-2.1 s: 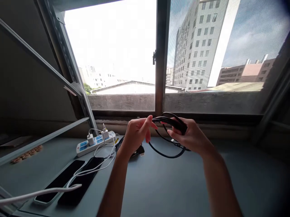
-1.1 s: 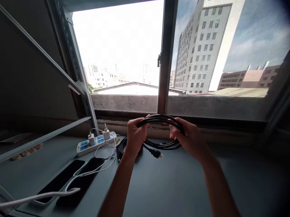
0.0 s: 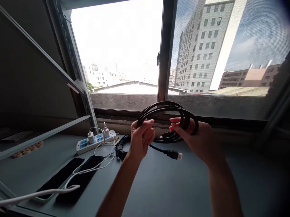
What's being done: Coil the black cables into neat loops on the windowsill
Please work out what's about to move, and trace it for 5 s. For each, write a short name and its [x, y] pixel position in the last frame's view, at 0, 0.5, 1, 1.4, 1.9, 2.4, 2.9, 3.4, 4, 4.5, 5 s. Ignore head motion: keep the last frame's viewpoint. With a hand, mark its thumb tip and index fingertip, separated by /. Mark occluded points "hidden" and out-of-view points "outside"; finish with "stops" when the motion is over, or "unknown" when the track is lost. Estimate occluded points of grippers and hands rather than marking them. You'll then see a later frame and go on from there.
black HDMI cable: [167, 123] [161, 125] [160, 122] [160, 122] [155, 129] [160, 133] [160, 137] [158, 140] [159, 153] [161, 156] [161, 156]
left hand: [155, 122]/[140, 135] [147, 118]/[139, 134] [145, 116]/[136, 134] [145, 119]/[135, 136] [146, 117]/[138, 127] [151, 120]/[142, 129] [156, 121]/[144, 134] [156, 123]/[146, 130] [156, 146]/[153, 143] [160, 147]/[156, 147] [142, 127]/[143, 131]
right hand: [173, 126]/[171, 122] [172, 126]/[171, 123] [166, 132]/[162, 131] [173, 126]/[168, 138] [163, 127]/[162, 121] [168, 121]/[165, 117] [166, 121]/[165, 111] [166, 126]/[162, 117] [164, 146]/[163, 142] [164, 147]/[163, 144] [163, 121]/[163, 123]

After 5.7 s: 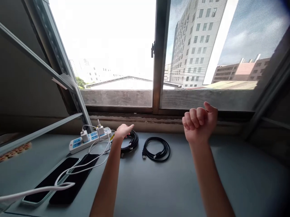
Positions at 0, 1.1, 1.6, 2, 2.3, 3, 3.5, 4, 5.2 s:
black HDMI cable: [127, 140] hidden [131, 113] [141, 112] [144, 113] [147, 120] [144, 116] [145, 116] [141, 122]
right hand: [205, 101]/[203, 125] [205, 104]/[208, 123] [165, 111]/[166, 123] [154, 117]/[153, 112] [165, 115]/[164, 109] [192, 101]/[181, 105] [176, 107]/[169, 108] [160, 116]/[163, 106] [162, 116]/[158, 117]

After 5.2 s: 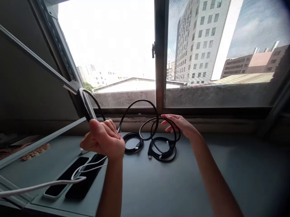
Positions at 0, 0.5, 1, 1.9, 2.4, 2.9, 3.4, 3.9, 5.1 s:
black HDMI cable: [143, 122] [144, 125] [146, 116] [174, 128] [162, 134] [156, 121] [156, 116] [156, 126] [153, 135]
right hand: [165, 116]/[161, 116] [168, 125]/[168, 131] [166, 113]/[165, 113] [168, 122]/[168, 113] [162, 127]/[158, 124] [165, 115]/[164, 108] [164, 114]/[165, 117] [163, 120]/[163, 123] [161, 125]/[155, 111]

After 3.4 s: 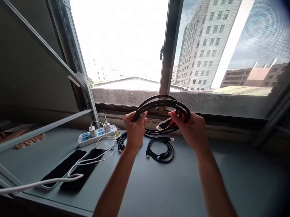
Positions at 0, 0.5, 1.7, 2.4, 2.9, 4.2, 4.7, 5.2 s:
black HDMI cable: [162, 115] [161, 125] [156, 134] [160, 146] [161, 149] stops
left hand: [148, 110]/[139, 129] [151, 111]/[143, 124] [156, 116]/[145, 125] [156, 136]/[154, 132] [154, 141]/[151, 139] [166, 168]/[160, 139] [164, 168]/[159, 139] [163, 169]/[160, 140]
right hand: [170, 114]/[170, 118] [169, 120]/[168, 123] [163, 125]/[159, 111] [167, 144]/[166, 142] [170, 143]/[170, 141] [169, 150]/[169, 149] [158, 155]/[163, 157] unknown

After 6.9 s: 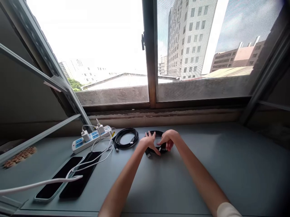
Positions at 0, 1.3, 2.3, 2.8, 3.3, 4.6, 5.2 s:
black HDMI cable: [126, 138] [126, 138] [124, 137] [128, 119] [153, 123] [142, 115] [143, 118]
left hand: [161, 159]/[154, 132] [154, 156]/[152, 131] [135, 125]/[131, 123] [123, 107]/[122, 104] [159, 115]/[157, 110] [147, 110]/[152, 106] [158, 112]/[160, 112]
right hand: [157, 146]/[163, 146] [156, 143]/[162, 144] [160, 126]/[161, 127] [152, 124]/[155, 130] [159, 103]/[153, 102] [170, 103]/[168, 105] [156, 111]/[158, 119]

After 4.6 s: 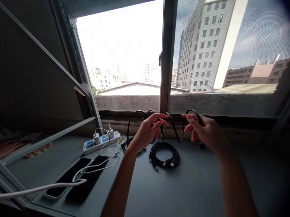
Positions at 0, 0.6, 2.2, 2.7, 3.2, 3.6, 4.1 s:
black HDMI cable: [162, 126] [165, 130] [166, 125] [165, 137] [164, 132] [159, 122] [150, 129]
left hand: [164, 121]/[168, 118] [175, 125]/[176, 125] [153, 114]/[151, 108] [163, 118]/[158, 108] [170, 122]/[164, 112] [157, 122]/[156, 110] [163, 132]/[169, 120]
right hand: [187, 116]/[183, 118] [173, 123]/[173, 131] [202, 113]/[202, 138] [180, 117]/[178, 126] [184, 119]/[181, 113] [194, 109]/[193, 105] [179, 116]/[178, 110]

